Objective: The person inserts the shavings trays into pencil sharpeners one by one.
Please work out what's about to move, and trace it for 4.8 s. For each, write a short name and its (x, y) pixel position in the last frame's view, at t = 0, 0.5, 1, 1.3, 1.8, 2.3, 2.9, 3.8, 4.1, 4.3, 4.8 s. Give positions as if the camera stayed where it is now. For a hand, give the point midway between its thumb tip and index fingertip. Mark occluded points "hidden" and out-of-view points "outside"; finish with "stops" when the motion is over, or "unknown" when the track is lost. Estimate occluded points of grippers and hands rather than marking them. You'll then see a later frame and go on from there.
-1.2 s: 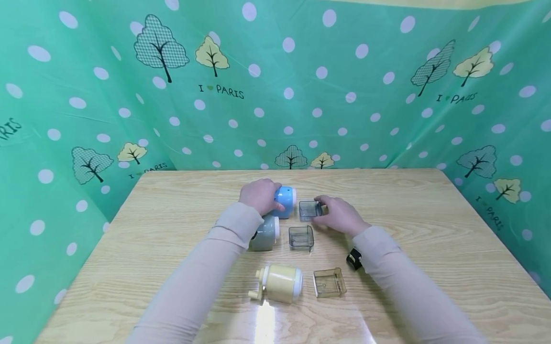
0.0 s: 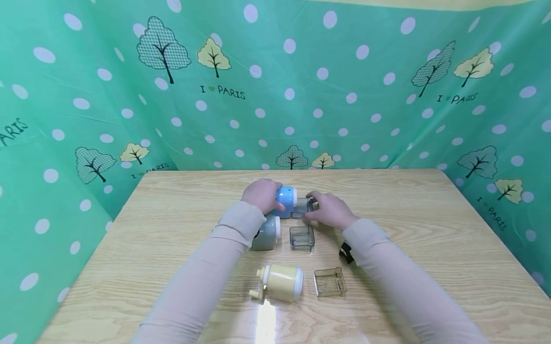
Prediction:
right hand: (302, 207) (301, 207) (300, 206) (298, 206) (297, 206) (300, 206) (298, 207) (294, 207) stops

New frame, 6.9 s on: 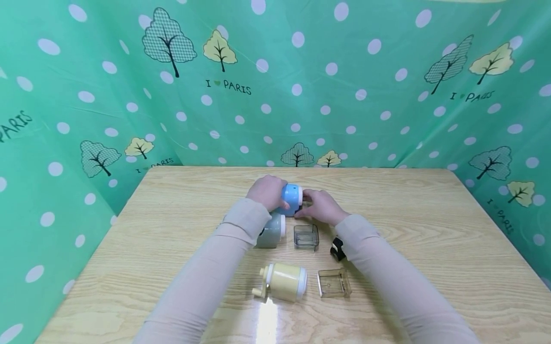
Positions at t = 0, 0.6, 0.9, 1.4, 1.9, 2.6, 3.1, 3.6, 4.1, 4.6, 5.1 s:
left hand: (286, 199) (285, 199) (284, 200) (284, 196) (280, 191) (281, 190) (274, 204) (266, 220) (267, 228) (269, 231) (269, 235)
right hand: (292, 206) (292, 206) (293, 206) (296, 204) (304, 198) (306, 216) (309, 231) (309, 238) stops

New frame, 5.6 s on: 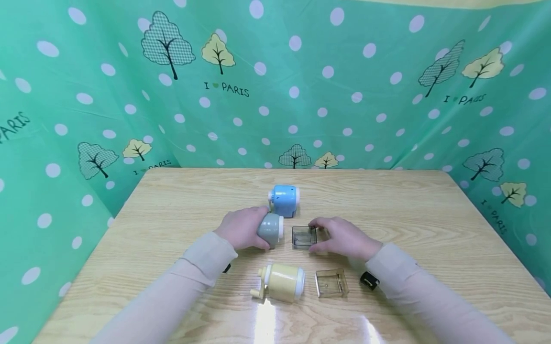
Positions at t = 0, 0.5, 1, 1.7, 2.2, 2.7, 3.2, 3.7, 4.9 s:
clear grey-tinted shavings tray: (303, 237) (301, 238) (298, 238) (293, 237) (290, 236) stops
right hand: (306, 240) (303, 240) (299, 239) (294, 238) (290, 238) stops

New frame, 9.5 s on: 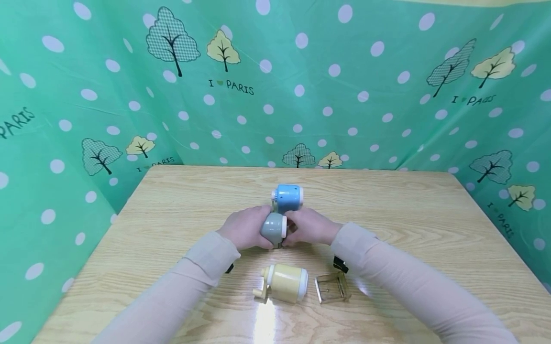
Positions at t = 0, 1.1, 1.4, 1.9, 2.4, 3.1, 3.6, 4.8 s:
left hand: (270, 235) (272, 225) (275, 236) (285, 273) (289, 286) stops
right hand: (279, 238) (295, 239) (306, 250) (324, 272) (338, 291) (339, 292) (338, 293) (331, 292)

